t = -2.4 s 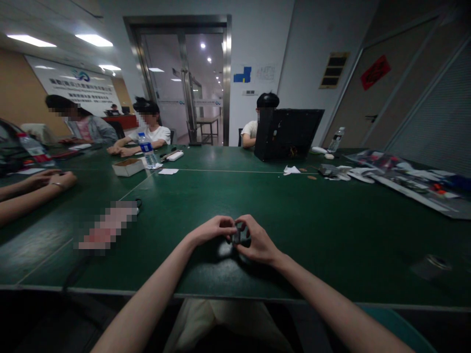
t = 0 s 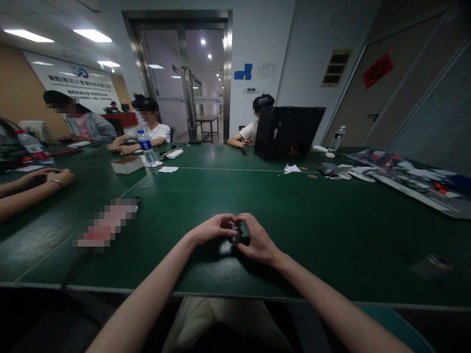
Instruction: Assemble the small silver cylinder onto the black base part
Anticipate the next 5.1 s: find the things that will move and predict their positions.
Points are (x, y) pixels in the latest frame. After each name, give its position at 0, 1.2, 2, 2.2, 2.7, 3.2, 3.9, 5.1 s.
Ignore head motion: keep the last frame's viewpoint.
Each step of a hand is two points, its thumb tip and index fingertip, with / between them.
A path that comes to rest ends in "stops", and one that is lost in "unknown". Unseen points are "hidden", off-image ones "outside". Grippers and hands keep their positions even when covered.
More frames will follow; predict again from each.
short round silver-topped cap: (241, 233) (234, 233) (233, 232) (266, 220) hidden hidden (388, 234) (388, 234)
tiny metal screw: hidden hidden hidden (256, 238) (256, 238) (256, 238) (245, 235) (243, 222)
left hand: (238, 237)/(240, 225) (238, 248)/(236, 230) (235, 253)/(239, 224) (235, 254)/(239, 223) (235, 252)/(238, 223) (236, 253)/(239, 223) (235, 251)/(240, 225) (236, 249)/(241, 227)
right hand: (239, 242)/(235, 223) (257, 239)/(254, 239) (237, 242)/(230, 232) (264, 228)/(260, 220) unknown

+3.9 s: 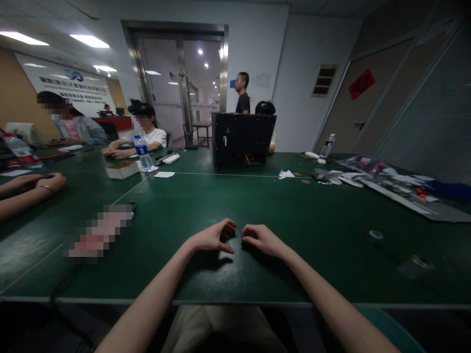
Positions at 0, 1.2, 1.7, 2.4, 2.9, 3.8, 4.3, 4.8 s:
large silver metal cylinder: (416, 266) (416, 266) (416, 266) (416, 266) (416, 266) (416, 266) (416, 266) (397, 255)
tiny metal screw: (244, 240) (243, 228) (242, 230) (240, 232) (377, 217) (370, 230) (365, 239) (365, 239)
right hand: (243, 240)/(242, 241) (248, 227)/(245, 225) (248, 226)/(244, 226) (242, 239)/(238, 235) (383, 223)/(378, 219) (380, 235)/(376, 231) (391, 241)/(396, 239) (378, 257)/(381, 249)

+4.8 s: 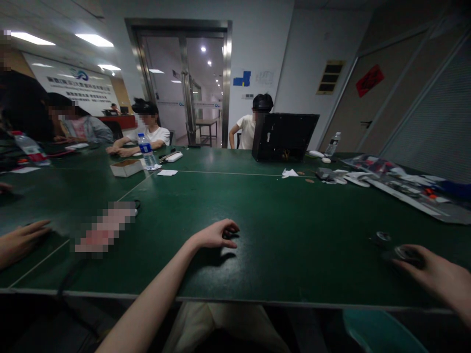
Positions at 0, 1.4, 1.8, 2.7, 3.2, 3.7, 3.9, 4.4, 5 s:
large silver metal cylinder: (407, 256) (240, 230) (240, 228) (242, 226) (242, 228) (242, 229) (240, 228) stops
left hand: (237, 248)/(240, 232) (239, 227)/(240, 226) (238, 223)/(235, 234) (236, 233)/(244, 216) (239, 231)/(245, 220) (238, 233)/(242, 222) (236, 234)/(241, 223) (232, 220)/(236, 218) (242, 235)/(238, 224)
right hand: (385, 257)/(388, 249) (236, 248)/(236, 217) (236, 241)/(237, 222) (239, 231)/(236, 224) (239, 232)/(236, 223) (240, 237)/(234, 223) (239, 239)/(235, 223) (238, 237)/(240, 216) (240, 238)/(238, 217)

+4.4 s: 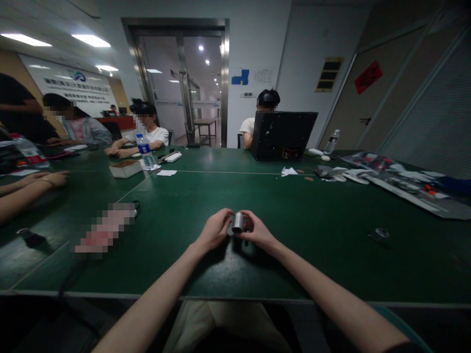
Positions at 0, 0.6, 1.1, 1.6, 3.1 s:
left hand: (231, 219)/(235, 218) (241, 234)/(237, 223) (240, 233)/(238, 221) (234, 231)/(235, 220) (234, 229)/(237, 222)
right hand: (236, 236)/(239, 216) (239, 237)/(236, 216) (238, 239)/(236, 215) (240, 233)/(234, 219) (240, 225)/(239, 225)

